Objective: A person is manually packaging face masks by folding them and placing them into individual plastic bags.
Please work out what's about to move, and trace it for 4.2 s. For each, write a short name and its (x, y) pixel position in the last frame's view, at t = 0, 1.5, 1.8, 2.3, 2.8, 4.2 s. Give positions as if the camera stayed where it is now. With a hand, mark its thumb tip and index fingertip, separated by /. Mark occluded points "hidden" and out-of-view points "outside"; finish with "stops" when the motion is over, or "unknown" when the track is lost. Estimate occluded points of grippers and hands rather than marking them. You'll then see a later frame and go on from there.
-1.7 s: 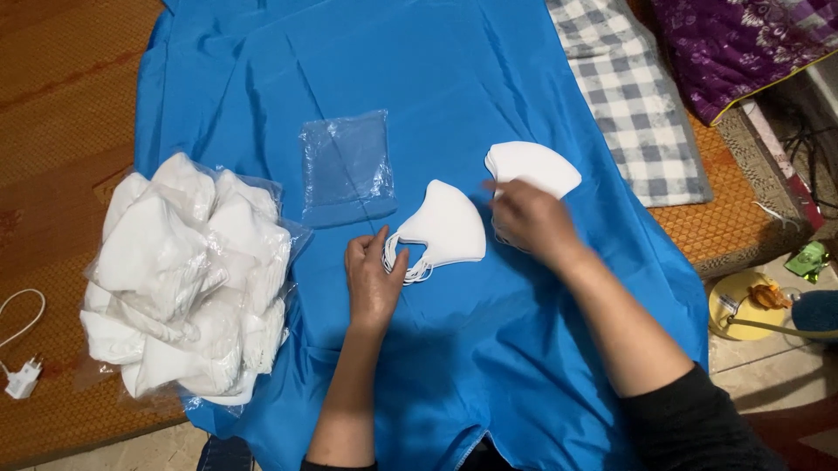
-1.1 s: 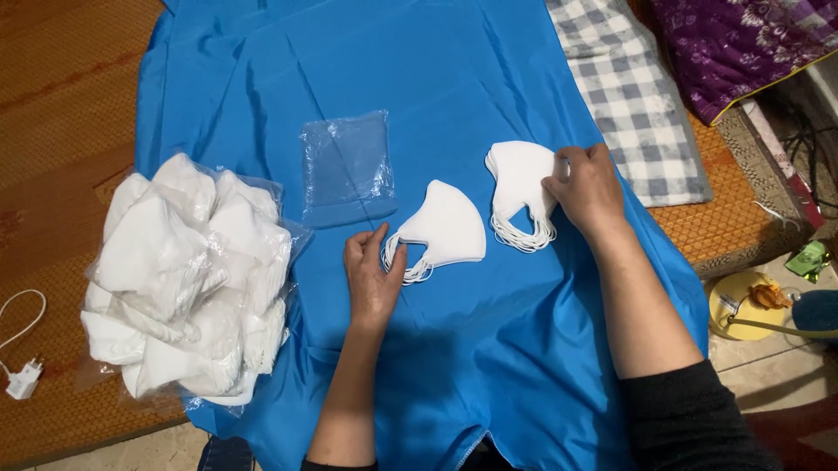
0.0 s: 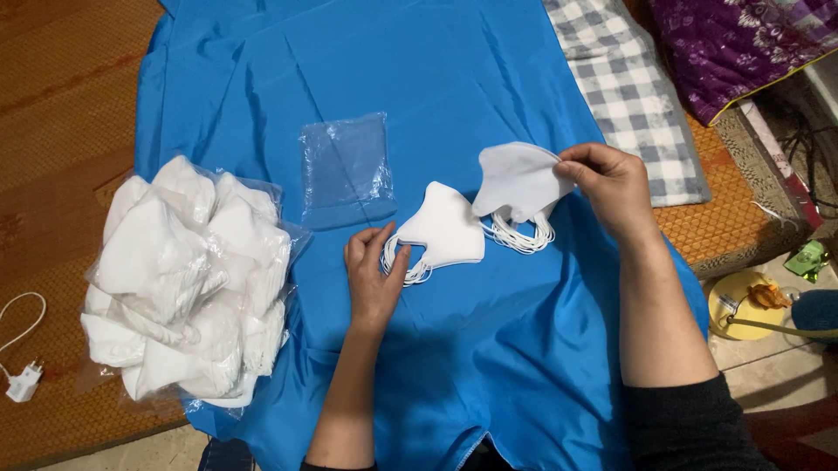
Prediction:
white folded face mask: (522, 178) (443, 223) (445, 222) (445, 222) (445, 222) hidden
white folded face mask: hidden (529, 172) (529, 172) (529, 172) (526, 174) (444, 218)
right hand: (559, 162)/(558, 157) (479, 228)/(461, 212) (508, 198)/(502, 177) (548, 187)/(565, 148) (550, 186)/(560, 155) (476, 221)/(462, 200)

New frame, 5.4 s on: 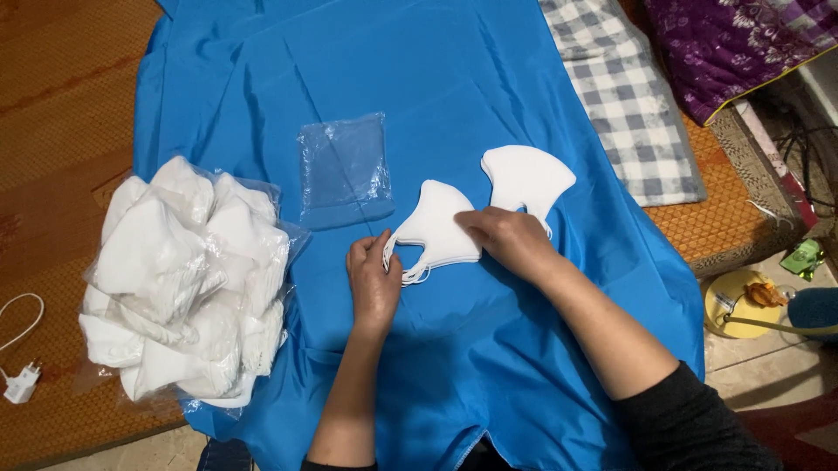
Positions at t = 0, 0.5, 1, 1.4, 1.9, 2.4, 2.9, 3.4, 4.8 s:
white folded face mask: (528, 175) (528, 175) (521, 172) (521, 176) (517, 176) (517, 178) (507, 190) (440, 211) (439, 220)
left hand: (392, 258)/(387, 232) (399, 249)/(385, 230) (397, 248)/(384, 230) (398, 249)/(384, 229) (402, 250)/(385, 228) (401, 250)/(385, 228) (410, 250)/(392, 221) (400, 249)/(381, 216) (404, 248)/(384, 228)
right hand: (472, 224)/(459, 218) (546, 186)/(560, 149) (545, 188)/(555, 147) (550, 171)/(553, 160) (548, 181)/(539, 151) (546, 179)/(545, 158) (538, 178)/(542, 169) (477, 217)/(477, 188) (546, 181)/(550, 147)

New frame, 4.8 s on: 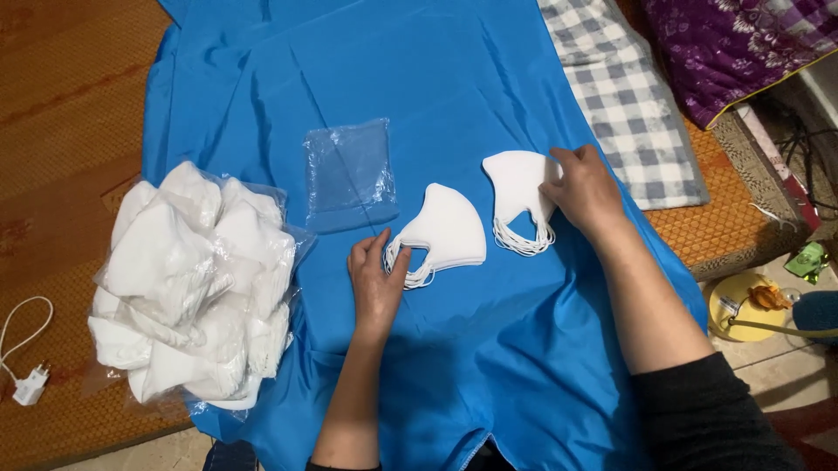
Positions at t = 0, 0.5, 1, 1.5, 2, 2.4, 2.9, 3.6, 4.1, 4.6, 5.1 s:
white folded face mask: (525, 179) (520, 182) (484, 216) (451, 209) (443, 226) (447, 225) (447, 225) (447, 225) hidden hidden hidden
white folded face mask: hidden hidden (527, 176) (527, 176) (527, 176) (527, 176) (527, 176) (527, 175) (458, 208) (445, 221) (445, 224)
left hand: (408, 253)/(388, 232) (404, 252)/(387, 232) (426, 270)/(409, 220) (399, 252)/(386, 224) (401, 259)/(389, 235) (407, 262)/(391, 237) (403, 254)/(387, 231) (406, 253)/(391, 227) (423, 262)/(393, 216) (396, 253)/(387, 226) (401, 264)/(392, 233)
right hand: (548, 186)/(552, 152) (547, 180)/(554, 162) (524, 196)/(525, 183) (486, 211)/(480, 186) (478, 226)/(458, 211) (489, 214)/(478, 199) (544, 193)/(559, 161) (559, 166)/(567, 165) (498, 212)/(496, 179) (484, 229)/(471, 202) (480, 232)/(462, 215)

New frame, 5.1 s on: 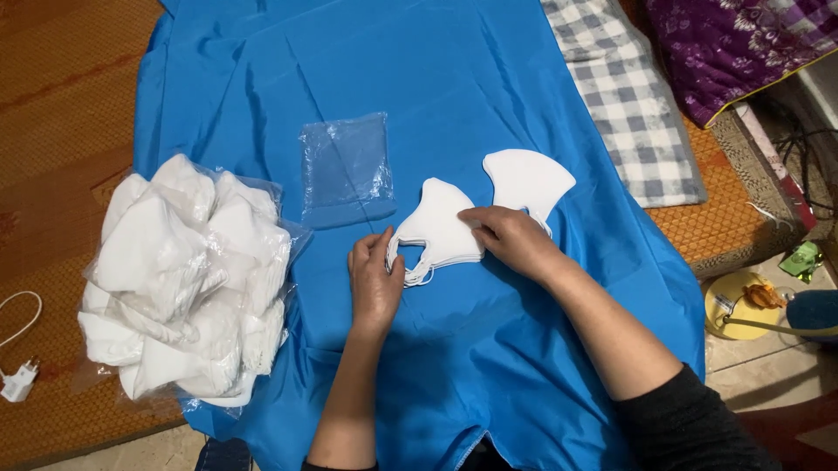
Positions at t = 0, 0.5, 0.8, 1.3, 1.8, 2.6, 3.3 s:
white folded face mask: (529, 178) (529, 178) (529, 178) (521, 176) (521, 177) (490, 213) (442, 219)
left hand: (398, 261)/(389, 230) (399, 248)/(382, 226) (399, 250)/(383, 226) (399, 250)/(383, 225) (399, 251)/(384, 225) (430, 273)/(406, 216) (390, 246)/(381, 223)
right hand: (478, 229)/(459, 212) (549, 188)/(563, 150) (542, 193)/(561, 158) (542, 194)/(553, 148) (542, 194)/(544, 152) (520, 198)/(520, 191) (474, 220)/(461, 195)

